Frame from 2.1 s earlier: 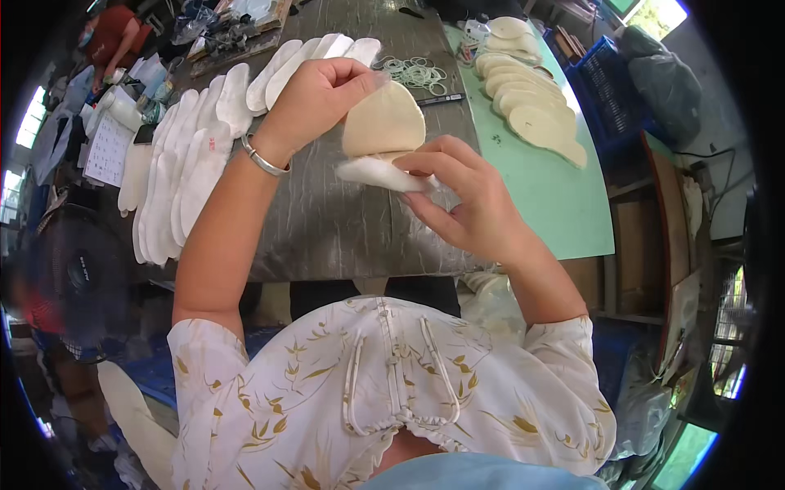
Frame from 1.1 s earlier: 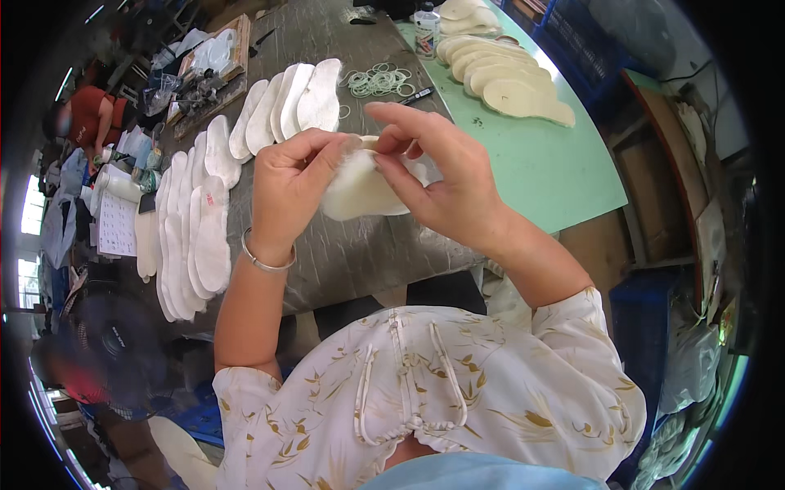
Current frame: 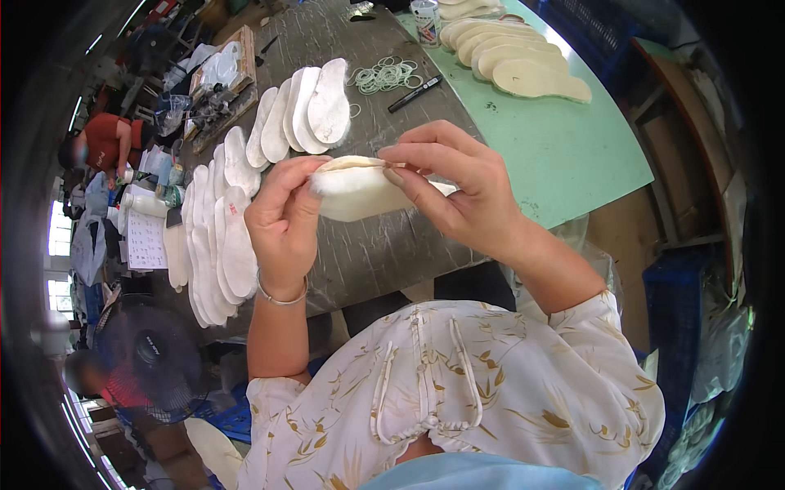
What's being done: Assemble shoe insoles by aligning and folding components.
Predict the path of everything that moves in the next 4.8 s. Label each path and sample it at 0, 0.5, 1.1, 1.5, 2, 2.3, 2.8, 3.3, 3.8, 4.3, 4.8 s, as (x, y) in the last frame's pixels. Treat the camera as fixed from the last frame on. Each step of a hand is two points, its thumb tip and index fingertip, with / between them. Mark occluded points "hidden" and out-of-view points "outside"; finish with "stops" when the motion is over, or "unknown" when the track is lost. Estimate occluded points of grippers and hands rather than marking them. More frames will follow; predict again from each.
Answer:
cream insole with white fleece layer: (364, 187) (364, 198) (406, 189) (391, 217) (392, 235) (394, 237) (383, 244) (367, 253) (367, 245) (358, 224) (426, 181)
left hand: (316, 182)/(322, 163) (330, 192)/(336, 175) (381, 218)/(360, 163) (364, 225)/(372, 205) (375, 242)/(387, 223) (387, 242)/(398, 225) (376, 254)/(378, 235) (337, 272)/(334, 258) (337, 261)/(328, 246) (351, 253)/(320, 214) (389, 249)/(387, 228)
right hand: (396, 178)/(391, 161) (394, 191)/(389, 175) (450, 163)/(436, 155) (468, 197)/(453, 187) (463, 213)/(455, 207) (440, 224)/(431, 208) (417, 233)/(411, 219) (425, 231)/(412, 224) (376, 239)/(371, 235) (368, 213)/(361, 207) (442, 141)/(425, 132)

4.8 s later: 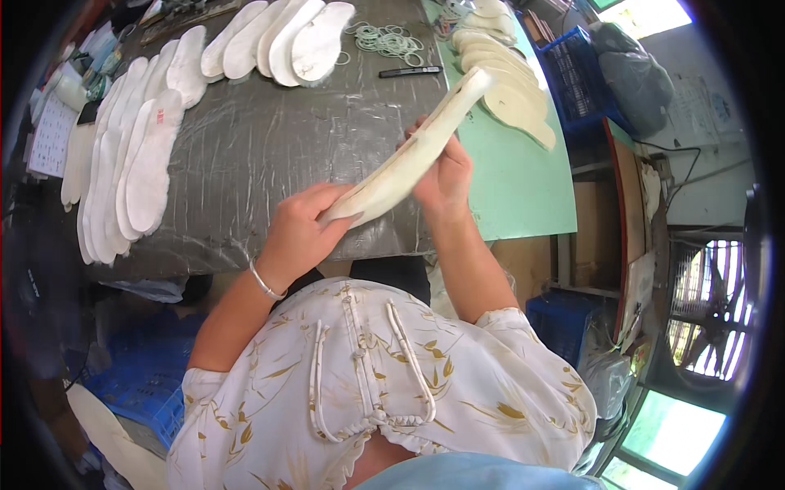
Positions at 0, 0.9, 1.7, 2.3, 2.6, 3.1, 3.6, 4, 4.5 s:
cream insole with white fleece layer: (411, 159) (396, 185) (440, 200) (527, 113) stops
left hand: (351, 216)/(356, 193) (318, 217)/(338, 196) (386, 206)/(402, 194) (367, 194)/(370, 157) (253, 226)/(245, 204) (219, 287)/(209, 274) (163, 470)/(159, 475) (148, 402)/(139, 402) (199, 237)/(187, 220)
right hand: (442, 129)/(429, 113) (461, 178)/(453, 155) (423, 226)/(430, 189) (528, 136)/(524, 118) (504, 147)/(508, 131) (491, 109)/(493, 105) (404, 78)/(402, 71) (303, 100)/(310, 85) (327, 59)/(335, 57)

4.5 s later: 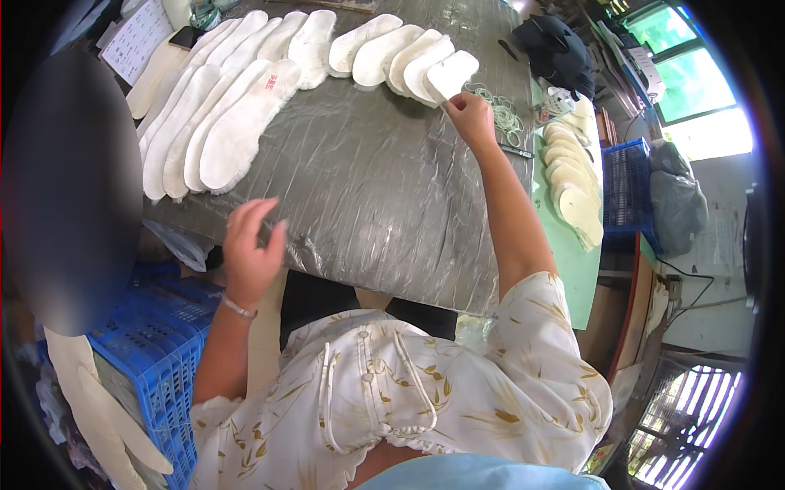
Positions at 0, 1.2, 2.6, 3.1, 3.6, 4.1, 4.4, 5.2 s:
white fleece insole: (451, 75) (453, 77) (406, 220) (400, 237) stops
cream insole marked L: (133, 435) (133, 435) (133, 435) (133, 435) (133, 435) (122, 431) (120, 442) (95, 416)
plain cream insole: hidden hidden hidden hidden hidden (139, 452) (141, 447) (136, 415)
left hand: (278, 224)/(274, 203) (417, 119)/(423, 105) (321, 186)/(319, 177) (305, 217)/(302, 204) (148, 414)/(136, 421) (158, 464)/(155, 458) (158, 444)/(151, 436) (185, 414)/(180, 412)
right hand: (445, 106)/(450, 106) (467, 94)/(466, 99) (484, 236)/(480, 236) (508, 256)/(501, 257) (454, 234)/(446, 222) (372, 255)/(364, 246) (204, 412)/(182, 399) (76, 368)/(73, 356)

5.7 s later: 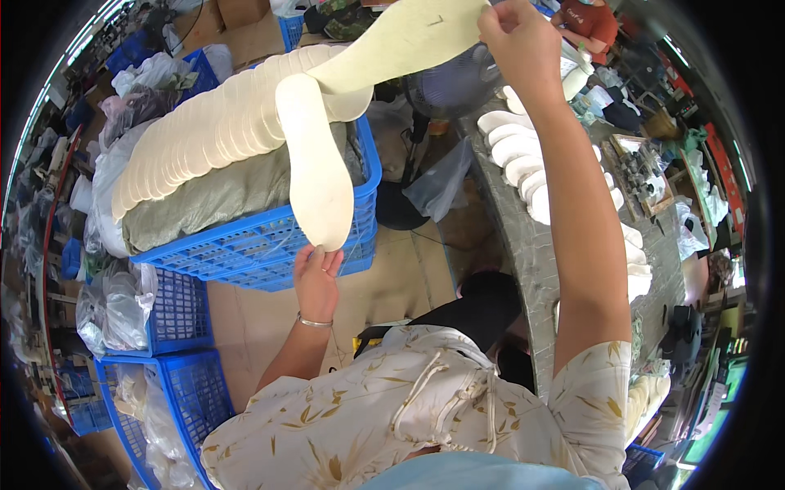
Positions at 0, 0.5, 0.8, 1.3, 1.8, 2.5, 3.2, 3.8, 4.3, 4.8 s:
cream insole marked L: (399, 40) (592, 129) (611, 232) (635, 321) (589, 375) (575, 363) (573, 353) (568, 353) (567, 351) (574, 348)
plain cream insole: (315, 163) (329, 165) (331, 171) (331, 171) (331, 171) (331, 171) (331, 171) (331, 171) (331, 171) hidden
left hand: (320, 248)/(318, 246) (300, 233)/(293, 227) (318, 260)/(319, 256) (555, 276)/(559, 270) (555, 318)/(555, 313) (552, 319)/(547, 319) (550, 311)/(545, 312) (548, 314)/(544, 314) (549, 312)/(546, 312) (541, 309)/(537, 310)
right hand: (495, 14)/(503, 21) (661, 147)/(664, 148) (672, 231)/(678, 219) (680, 367)/(680, 360) (589, 430)/(596, 428) (581, 431)/(576, 433) (588, 427)/(583, 429) (582, 432)/(580, 431) (579, 432)/(576, 431) (576, 429)/(573, 428)

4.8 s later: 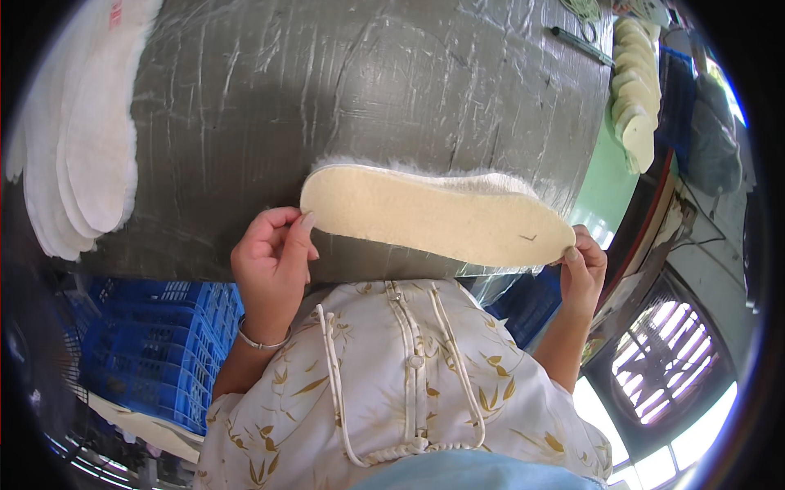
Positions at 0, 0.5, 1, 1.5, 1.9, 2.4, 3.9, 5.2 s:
white fleece insole: (429, 175) (429, 175) (429, 175) (429, 175) (429, 175) (429, 175) (523, 251) (527, 395)
cream insole marked L: (435, 217) (418, 222) (427, 218) (429, 216) (428, 215) (431, 203) (546, 246) (604, 400)
right hand: (567, 249)/(562, 243) (550, 231)/(545, 227) (539, 231)/(537, 226) (535, 228)/(532, 223) (528, 225)/(527, 222) (522, 211)/(517, 210) (545, 250)/(576, 239) (586, 385)/(604, 414)

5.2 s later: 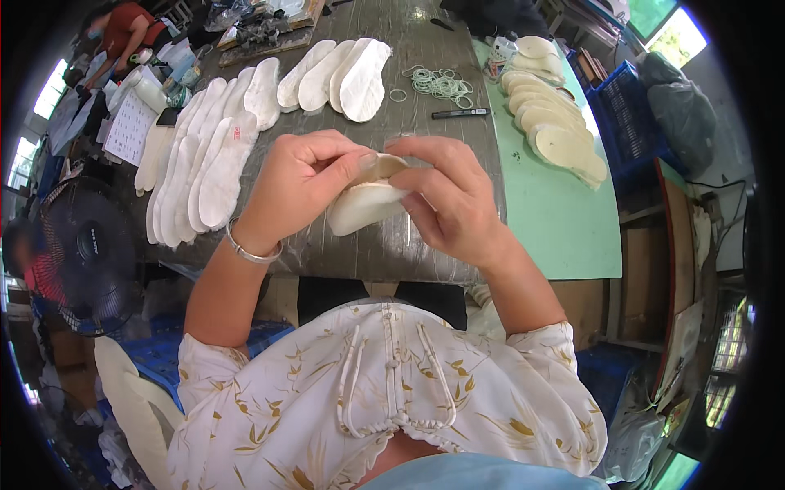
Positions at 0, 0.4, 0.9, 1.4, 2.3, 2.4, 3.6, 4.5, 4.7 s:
white fleece insole: (365, 208) (387, 219) (380, 207) (367, 196) (381, 212) (381, 217) (372, 213) (355, 205) (357, 204)
cream insole marked L: (383, 167) (402, 160) (386, 166) (372, 165) (391, 167) (388, 175) (378, 189) (370, 186) (372, 185)
left hand: (367, 163)/(374, 159) (383, 166)/(391, 162) (367, 185)/(381, 168) (342, 177)/(350, 158) (356, 176)/(361, 161) (359, 186)/(363, 171) (360, 198)/(369, 183) (291, 159)/(308, 149) (284, 150)/(300, 138)
right hand: (405, 192)/(407, 181) (419, 182)/(418, 169) (409, 190)/(417, 157) (404, 194)/(412, 178) (414, 196)/(424, 190) (410, 196)/(425, 191) (403, 212)/(407, 198) (421, 227)/(421, 214) (428, 232)/(431, 217)

